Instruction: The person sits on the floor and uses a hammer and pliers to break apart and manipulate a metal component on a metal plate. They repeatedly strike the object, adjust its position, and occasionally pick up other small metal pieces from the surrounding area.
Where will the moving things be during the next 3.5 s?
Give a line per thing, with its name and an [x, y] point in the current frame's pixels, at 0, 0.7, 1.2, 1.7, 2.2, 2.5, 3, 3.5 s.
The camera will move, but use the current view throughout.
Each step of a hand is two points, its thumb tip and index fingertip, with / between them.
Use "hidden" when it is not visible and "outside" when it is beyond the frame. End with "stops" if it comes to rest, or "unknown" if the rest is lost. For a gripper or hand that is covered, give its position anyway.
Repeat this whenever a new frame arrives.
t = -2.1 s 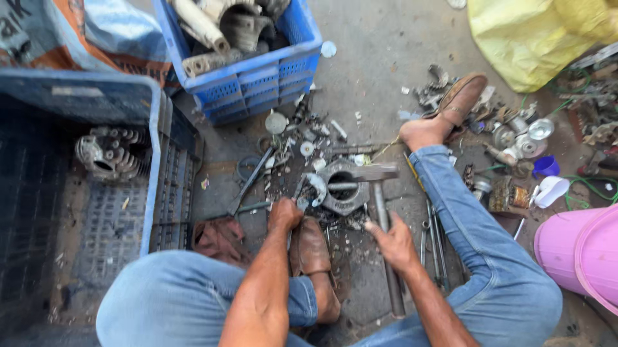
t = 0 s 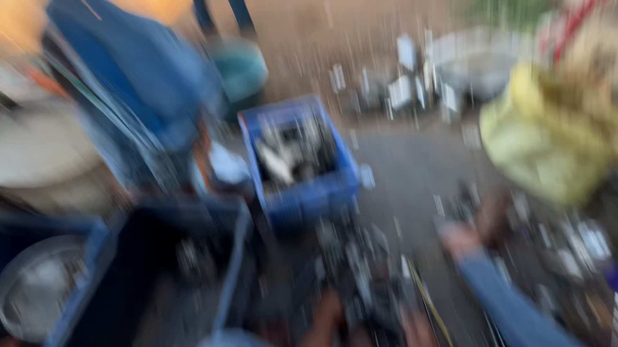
hammer: hidden [423, 308] [414, 307] [416, 308] [400, 311] [417, 286] [429, 335] [461, 345]
red-handled pliers: hidden [349, 305] [350, 307] [347, 302] [348, 299] [350, 302] [336, 280] [312, 243]
light grey cast metal piece: hidden [368, 307] [369, 309] [369, 299] [368, 305] [369, 307] [357, 281] [338, 246]
left hand: [338, 293]/[335, 285] [343, 325]/[339, 318] [341, 329]/[336, 320] [342, 314]/[337, 304] [342, 320]/[335, 307] [341, 322]/[334, 310] [334, 292]/[326, 294] [313, 267]/[302, 261]
right hand: [397, 296]/[402, 302] [430, 326]/[434, 337] [416, 315]/[418, 324] [415, 320]/[424, 338] [401, 316]/[412, 333] [419, 298]/[414, 299] outside outside

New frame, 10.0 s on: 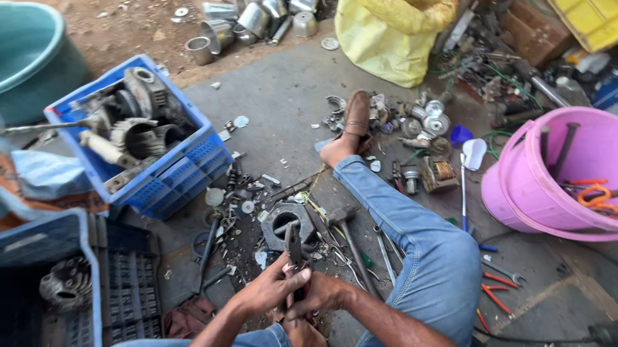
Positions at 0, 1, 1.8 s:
red-handled pliers: [294, 262] [158, 224] [131, 216]
left hand: [306, 274]/[307, 256] [167, 237]/[178, 228] [142, 223]/[151, 225]
right hand: [291, 316]/[287, 307] [292, 289]/[295, 266] [282, 323]/[278, 296]

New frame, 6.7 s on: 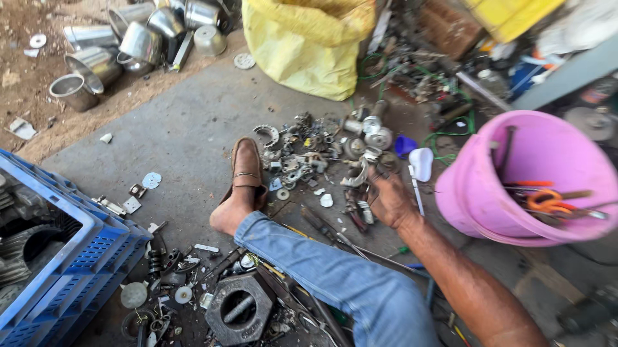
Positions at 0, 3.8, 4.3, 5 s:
curved metal piece: [358, 175] outside [316, 338] outside
right hand: [369, 171]/[361, 164] outside/[523, 329] [326, 304]/[316, 299] outside

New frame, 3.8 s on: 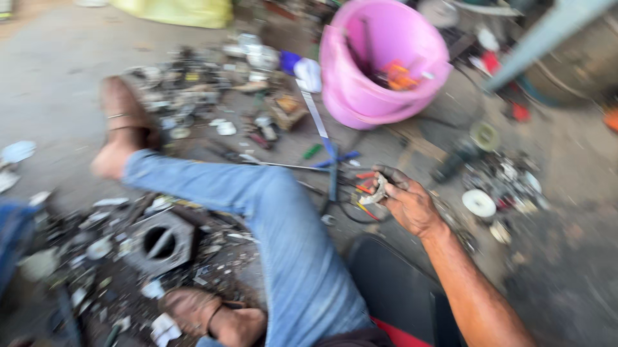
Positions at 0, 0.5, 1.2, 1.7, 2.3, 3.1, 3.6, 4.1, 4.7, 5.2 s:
red-handled pliers: hidden [22, 329] [112, 309] [104, 318] [78, 328] hidden hidden hidden [133, 292] [147, 285]
curved metal piece: [375, 189] [209, 220] [105, 250] [100, 263] [113, 255] hidden hidden hidden [163, 230] [141, 244]
right hand: [389, 187]/[379, 171] [208, 189]/[200, 189] [124, 256]/[112, 254] [135, 264]/[111, 272] [137, 250]/[119, 242] [38, 268]/[27, 255] unknown

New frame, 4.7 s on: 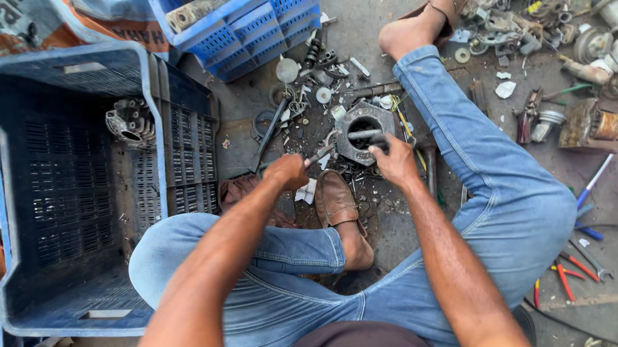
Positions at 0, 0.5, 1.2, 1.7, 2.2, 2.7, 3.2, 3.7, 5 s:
red-handled pliers: [314, 159] [317, 161] [321, 160] [313, 151] [310, 142] [312, 143] [311, 142] [301, 136] hidden
curved metal piece: [377, 142] [354, 136] [340, 136] [341, 138] [339, 139] [363, 145] [371, 139] [456, 124] [545, 265]
left hand: [304, 177]/[298, 175] [308, 174]/[303, 174] [312, 172]/[306, 179] [299, 168]/[298, 175] [295, 163]/[293, 169] [295, 165]/[292, 171] [297, 162]/[293, 167] [299, 150]/[293, 149] [398, 215]/[395, 178]
right hand: [370, 147]/[374, 136] [353, 139]/[354, 124] [346, 132]/[347, 124] [344, 137]/[351, 127] [344, 152]/[347, 143] [354, 153]/[355, 147] [360, 141]/[368, 133] [451, 122]/[447, 116] [533, 257]/[549, 254]

